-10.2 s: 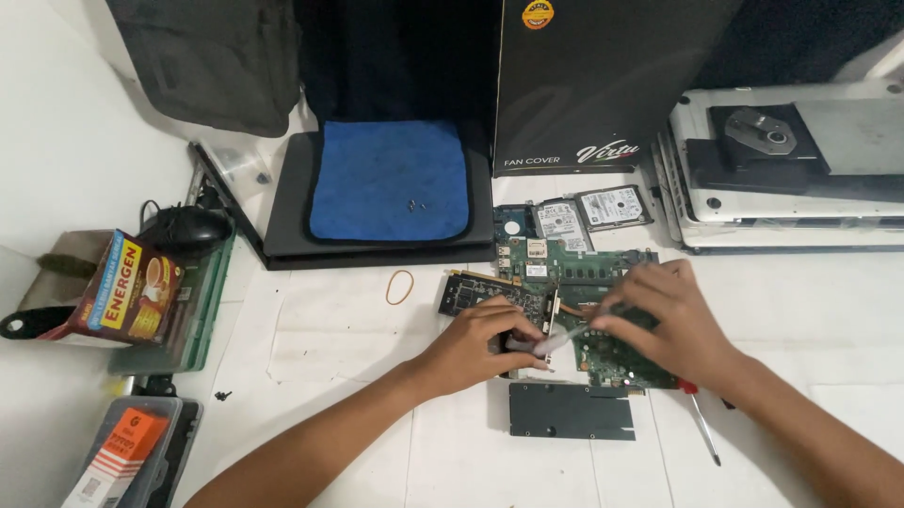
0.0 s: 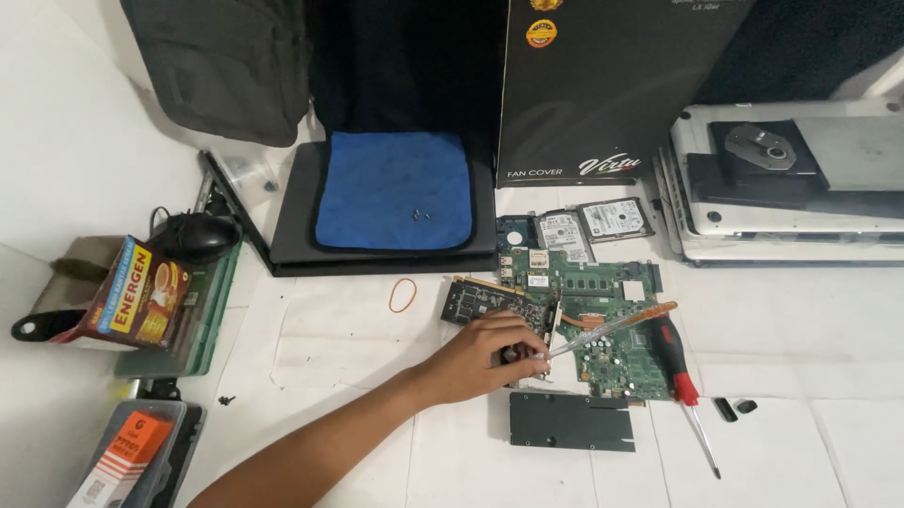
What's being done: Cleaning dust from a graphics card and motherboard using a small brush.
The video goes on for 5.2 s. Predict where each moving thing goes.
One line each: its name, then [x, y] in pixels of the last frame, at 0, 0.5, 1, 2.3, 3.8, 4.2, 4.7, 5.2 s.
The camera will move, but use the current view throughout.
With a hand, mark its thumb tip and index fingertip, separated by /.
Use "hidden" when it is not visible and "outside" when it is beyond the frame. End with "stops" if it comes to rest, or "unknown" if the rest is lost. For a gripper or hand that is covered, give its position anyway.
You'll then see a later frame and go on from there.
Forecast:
black graphics card: [499, 306] [497, 308] [492, 307] [503, 324] [518, 312] [538, 324] [547, 293] [530, 283]
clear toothbrush with orange-tipped handle: [605, 330] [604, 324] [606, 344] [604, 297] [623, 343] [637, 349] [631, 315] [602, 321]
left hand: [543, 366]/[544, 358] [544, 360]/[545, 351] [541, 353]/[549, 346] [480, 354]/[496, 297] [504, 290]/[502, 270] [531, 325]/[530, 293] [537, 346]/[541, 355] [542, 350]/[526, 313]

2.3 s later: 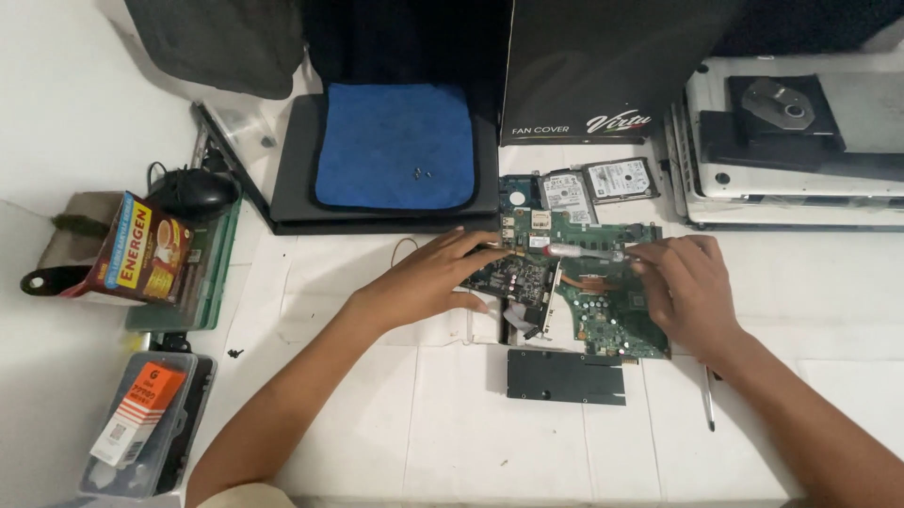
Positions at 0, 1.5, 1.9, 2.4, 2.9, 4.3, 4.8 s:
black graphics card: [508, 281] [524, 269] [543, 282] [554, 250] [537, 241] [545, 262] [543, 269]
clear toothbrush with orange-tipped handle: [610, 255] [627, 301] [641, 307] [637, 273] [607, 279] [594, 289] [602, 305]
left hand: [485, 310]/[501, 254] [510, 247]/[509, 227] [537, 282]/[537, 250] [542, 303]/[545, 311] [547, 307]/[532, 271] [528, 289]/[519, 282] [525, 286]/[516, 265]
right hand: [638, 261]/[631, 250] [596, 319]/[595, 283] [600, 311]/[594, 294] [604, 296]/[591, 280] [621, 274]/[630, 269] [597, 296]/[597, 291] unknown

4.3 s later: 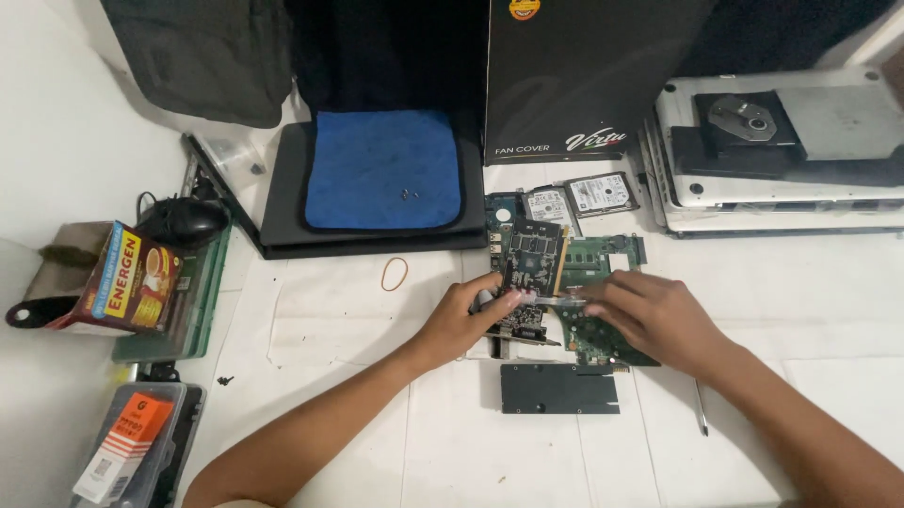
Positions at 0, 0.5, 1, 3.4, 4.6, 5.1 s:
clear toothbrush with orange-tipped handle: [582, 302] [590, 317] [590, 317] [588, 317] [596, 291] [626, 252]
left hand: [518, 303]/[509, 298] [515, 300]/[506, 281] [515, 301]/[510, 287] [513, 297]/[513, 283] [526, 347]/[505, 282] [526, 338]/[510, 279]

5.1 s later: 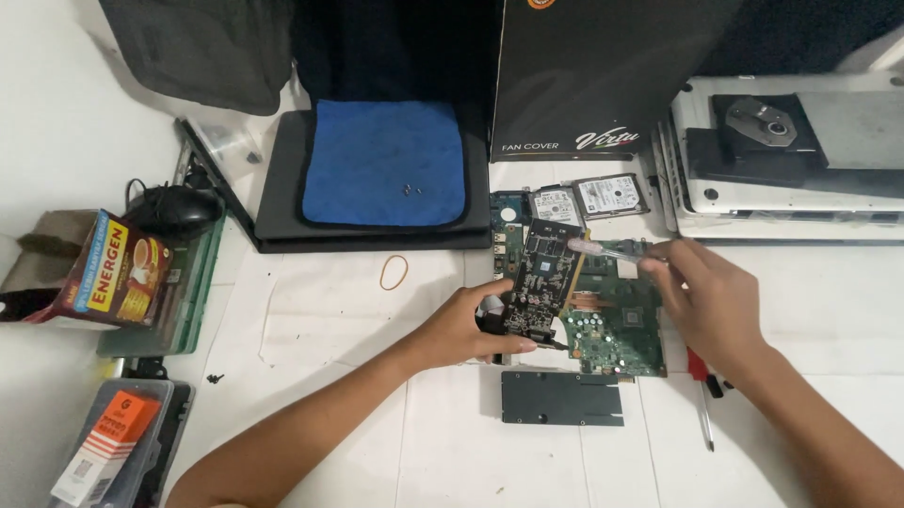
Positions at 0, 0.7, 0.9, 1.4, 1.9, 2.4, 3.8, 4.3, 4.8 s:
clear toothbrush with orange-tipped handle: [636, 258] [590, 298] [601, 279] [610, 265] [601, 276] [593, 296] [606, 280] [581, 302] [619, 259]
right hand: [637, 274]/[641, 272] [622, 307]/[612, 307] [626, 302]/[615, 301] [632, 293]/[621, 283] [630, 294]/[619, 281] [629, 298]/[614, 294] [640, 288]/[626, 289] [626, 299]/[611, 305] [638, 289]/[632, 283]

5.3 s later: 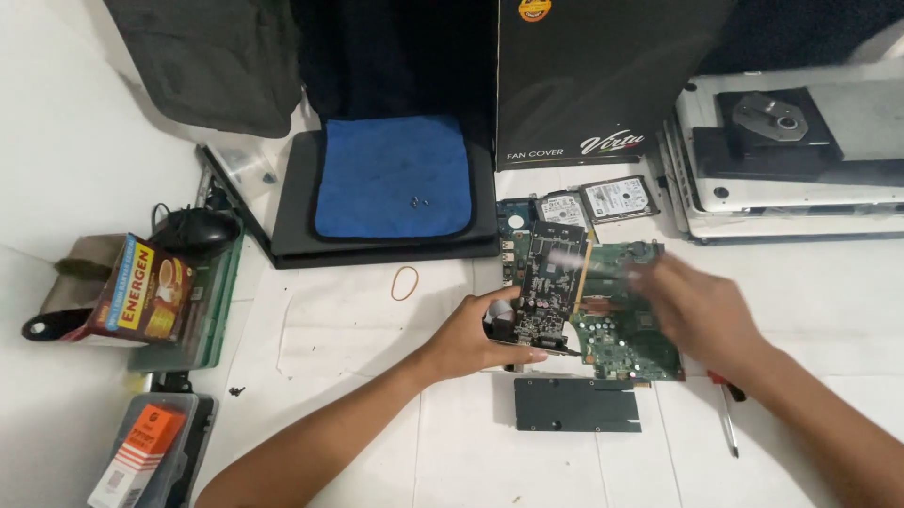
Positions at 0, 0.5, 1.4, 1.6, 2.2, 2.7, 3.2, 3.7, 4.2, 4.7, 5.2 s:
black graphics card: [549, 285] [547, 284] [542, 271] [537, 267] [534, 262] [542, 263] [544, 266] [535, 261] [537, 261] [542, 269] [537, 264]
clear toothbrush with orange-tipped handle: [616, 277] [593, 300] [585, 309] [593, 302] [582, 312] [598, 292] [580, 312] [599, 303] [611, 292] [591, 314] [609, 294]
left hand: [540, 354]/[519, 286] [519, 355]/[520, 297] [532, 350]/[508, 282] [527, 350]/[507, 282] [527, 343]/[515, 282] [537, 336]/[511, 275] [537, 336]/[511, 277] [535, 333]/[506, 274] [536, 334]/[507, 274] [535, 344]/[507, 279] [535, 345]/[507, 277]
right hand: [645, 289]/[636, 276] [632, 300]/[622, 302] [620, 302]/[607, 307] [620, 303]/[611, 305] [615, 313]/[602, 314] [634, 291]/[608, 286] [619, 302]/[599, 301] [619, 301]/[613, 298] [629, 295]/[619, 288] [608, 307]/[606, 304] [621, 297]/[620, 292]

